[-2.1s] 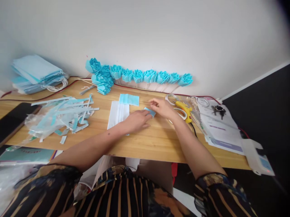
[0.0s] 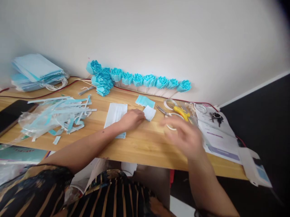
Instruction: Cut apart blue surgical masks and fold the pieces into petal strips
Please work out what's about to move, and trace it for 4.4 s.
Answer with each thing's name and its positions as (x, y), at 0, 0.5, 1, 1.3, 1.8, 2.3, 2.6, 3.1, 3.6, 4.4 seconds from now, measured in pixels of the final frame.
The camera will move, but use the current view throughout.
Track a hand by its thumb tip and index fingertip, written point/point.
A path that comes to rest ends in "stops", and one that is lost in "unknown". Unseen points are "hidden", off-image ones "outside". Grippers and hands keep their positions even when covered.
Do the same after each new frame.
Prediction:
folded white-faced mask piece: (150, 113) (148, 113) (148, 112) (146, 113) (146, 114) (145, 115) (146, 116) (144, 116) (147, 115) (146, 114)
left hand: (142, 119)/(145, 120) (142, 119)/(145, 120) (148, 113)/(145, 101) (146, 111)/(144, 112) (145, 113)/(145, 113) (142, 115)/(147, 112) (142, 116)/(147, 113) (142, 116)/(142, 113) (144, 112)/(142, 115) (140, 106)/(141, 105)

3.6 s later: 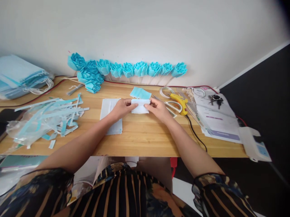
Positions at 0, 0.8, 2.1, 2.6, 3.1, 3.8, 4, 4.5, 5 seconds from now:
blue pleated mask piece: (140, 93) (140, 93) (140, 94) (138, 89) (135, 98) (136, 100) (134, 101) (136, 92) (133, 95)
left hand: (138, 105)/(137, 108) (133, 99)/(134, 97) (140, 116)/(143, 113) (133, 102)/(137, 94) (132, 99)/(135, 90) (136, 99)/(139, 100) (138, 101)/(140, 102) (131, 92)/(132, 94) (128, 89)/(130, 89)
right hand: (144, 105)/(145, 106) (144, 104)/(148, 108) (148, 91)/(147, 92) (142, 88)/(142, 86) (134, 92)/(134, 84) (145, 95)/(142, 88) (145, 98)/(142, 90) (148, 91)/(149, 95) (144, 94)/(143, 96)

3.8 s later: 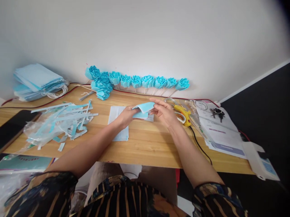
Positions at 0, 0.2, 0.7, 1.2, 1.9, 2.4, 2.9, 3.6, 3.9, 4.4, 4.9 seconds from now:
blue pleated mask piece: (144, 109) (142, 110) (144, 102) (141, 104) (143, 104) (145, 105) (152, 101) (113, 102) stops
blue and white mask piece: hidden hidden hidden hidden hidden (133, 99) (122, 90) (138, 107) (135, 106) (142, 114) (143, 112)
left hand: (144, 109)/(146, 109) (145, 110)/(147, 111) (140, 102)/(140, 103) (138, 99)/(139, 99) (136, 99)/(132, 105) (137, 99)/(129, 108) (114, 80)/(108, 92) (140, 105)/(142, 105) (136, 101)/(137, 102) (145, 113)/(145, 115) (142, 108)/(143, 111)
right hand: (153, 105)/(149, 99) (153, 108)/(150, 100) (155, 102)/(155, 105) (152, 104)/(150, 106) (155, 102)/(157, 110) (156, 102)/(162, 112) (160, 100)/(161, 107) (144, 115)/(137, 115) (142, 115)/(137, 114) (145, 110)/(143, 110) (146, 109)/(145, 105)

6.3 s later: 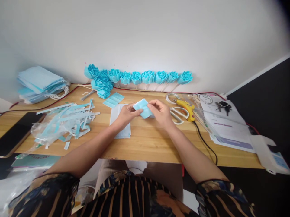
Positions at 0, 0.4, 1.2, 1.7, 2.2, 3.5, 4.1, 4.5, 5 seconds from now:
left hand: (146, 110)/(143, 110) (142, 105)/(137, 109) (139, 101)/(136, 105) (139, 103)/(139, 107) (143, 106)/(145, 107) (145, 111)/(143, 117) (145, 110)/(142, 112) (140, 106)/(137, 110) (141, 106)/(139, 105)
right hand: (148, 105)/(147, 107) (150, 103)/(150, 104) (149, 104)/(148, 106) (150, 103)/(149, 105) (147, 107)/(143, 107) (149, 104)/(147, 107) (142, 111)/(143, 103) (146, 109)/(145, 99) (145, 109)/(144, 98)

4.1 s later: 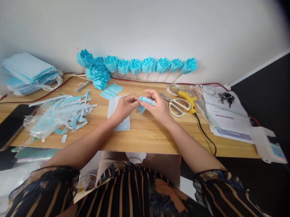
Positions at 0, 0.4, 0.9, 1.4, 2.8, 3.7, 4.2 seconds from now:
blue and white mask piece: (145, 103) (141, 100) (141, 98) (139, 97) (137, 97) (129, 88) (125, 86)
white-handled scissors: (176, 105) (176, 105) (176, 105) (176, 105) (176, 105) (174, 107) (154, 112)
left hand: (145, 101)/(141, 103) (140, 96)/(136, 101) (140, 97)/(138, 96) (140, 96)/(139, 97) (139, 96)/(139, 96) (127, 88)/(124, 89) (122, 87)/(122, 86)
right hand: (141, 102)/(142, 93) (146, 100)/(144, 90) (145, 100)/(144, 88) (144, 101)/(143, 88) (153, 92)/(150, 95) (170, 107)/(162, 102) (158, 108)/(143, 112)

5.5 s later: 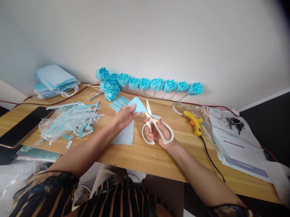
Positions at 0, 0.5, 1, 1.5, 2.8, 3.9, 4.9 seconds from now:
left hand: (137, 105)/(137, 105) (138, 105)/(137, 106) (137, 104)/(136, 105) (137, 104)/(136, 104) (144, 110)/(142, 110) (143, 110)/(141, 108) (141, 107)/(141, 109)

